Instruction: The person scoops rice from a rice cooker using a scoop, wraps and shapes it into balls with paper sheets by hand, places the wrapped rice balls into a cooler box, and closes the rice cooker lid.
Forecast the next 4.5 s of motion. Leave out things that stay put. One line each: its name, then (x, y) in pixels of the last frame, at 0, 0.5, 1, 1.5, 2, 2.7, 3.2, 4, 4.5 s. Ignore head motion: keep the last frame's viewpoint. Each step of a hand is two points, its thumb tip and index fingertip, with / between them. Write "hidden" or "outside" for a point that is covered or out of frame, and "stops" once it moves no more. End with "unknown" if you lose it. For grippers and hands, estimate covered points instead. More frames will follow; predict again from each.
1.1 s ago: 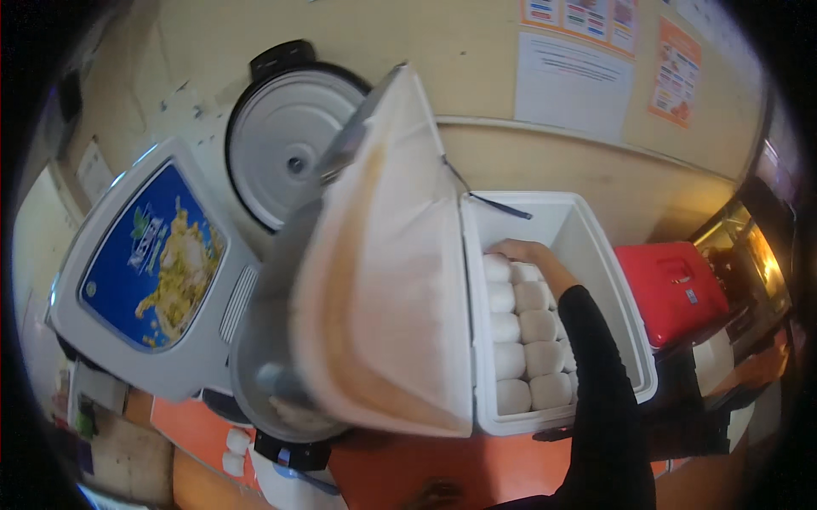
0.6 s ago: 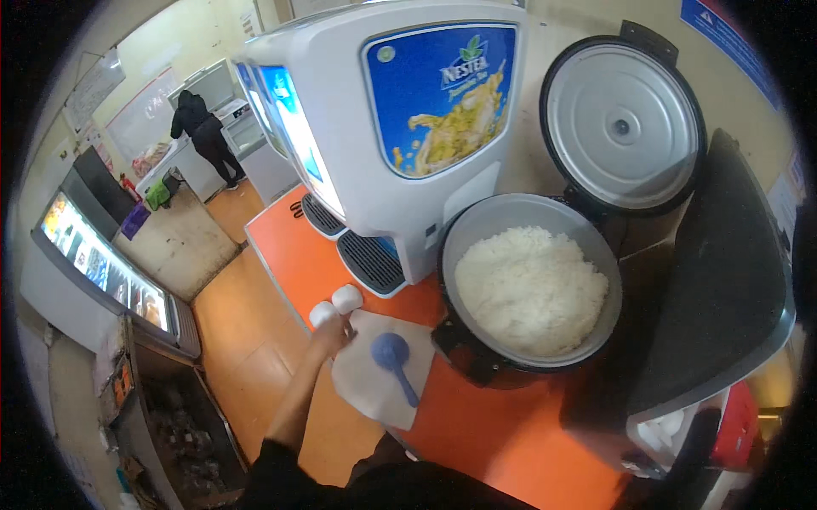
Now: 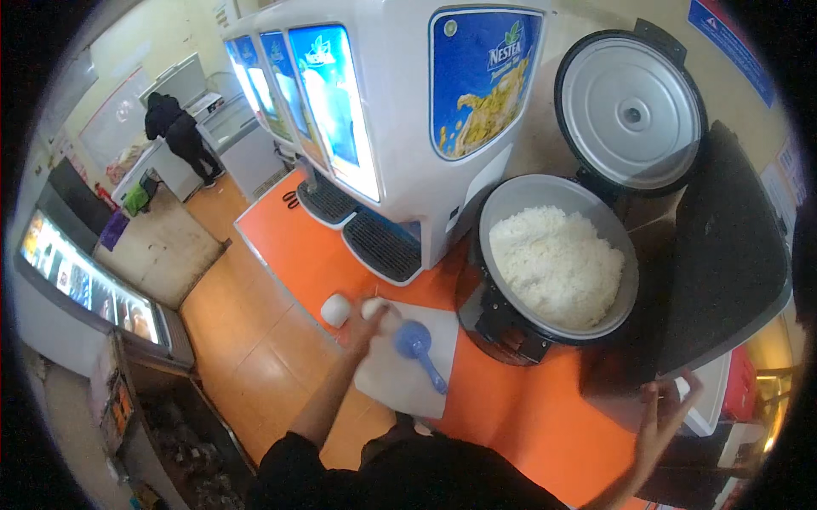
white paper-wrapped rice ball: (374, 309) (495, 418) (716, 374) (677, 314) (678, 307) (678, 307) (678, 307) (678, 307) hidden
white paper-wrapped rice ball: (336, 310) (336, 310) (409, 352) (509, 400) (609, 436) (730, 352) (695, 317) (699, 322) hidden
left hand: (389, 311)/(378, 301) (473, 414)/(482, 415) (336, 300)/(330, 279) (357, 316)/(347, 304) (590, 432)/(591, 421) (726, 357)/(715, 337) (675, 428)/(684, 413) (680, 443)/(693, 432) (434, 405)/(444, 402)
right hand: (666, 393)/(689, 378) (473, 434)/(489, 401) (684, 398)/(708, 353) (670, 310)/(670, 292) (676, 292)/(675, 288) (710, 363)/(711, 332) (687, 322)/(688, 315) (688, 315)/(692, 302) (576, 474)/(552, 467)

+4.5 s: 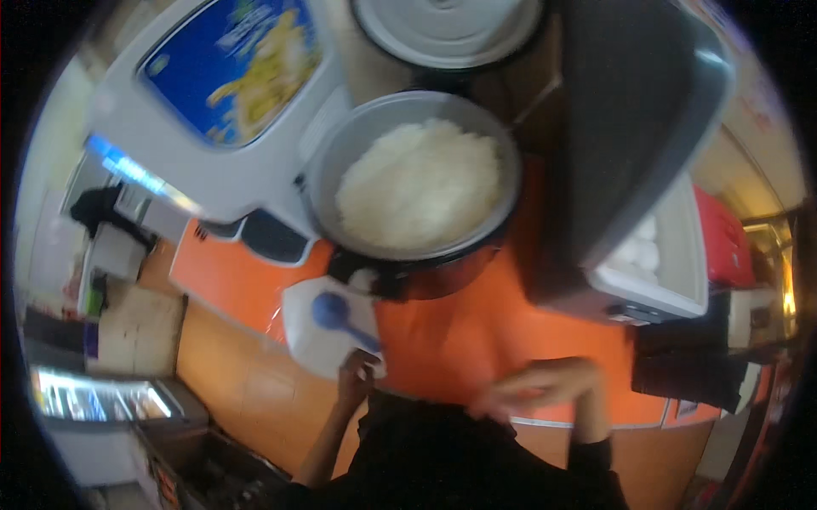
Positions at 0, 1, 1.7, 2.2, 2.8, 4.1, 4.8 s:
blue plastic rice scoop: (338, 317) (357, 323) (425, 334) (425, 334) (426, 333) (125, 54) (123, 51)
stack of white wrapping paper sheets: (332, 329) (336, 326) (319, 327) (329, 315) (295, 301) (178, 41) hidden
round rice cooker lid: (447, 10) (447, 10) (447, 10) (447, 10) (447, 10) (447, 10) outside
left hand: (371, 366)/(377, 361) (291, 348)/(290, 344) (291, 351)/(298, 348) (283, 334)/(298, 337) (275, 326)/(273, 312) (116, 64)/(98, 74) unknown
right hand: (508, 407)/(480, 404) (377, 351)/(382, 341) (351, 383)/(337, 350) (359, 336)/(366, 337) (412, 361)/(436, 353) (130, 30)/(137, 13) outside

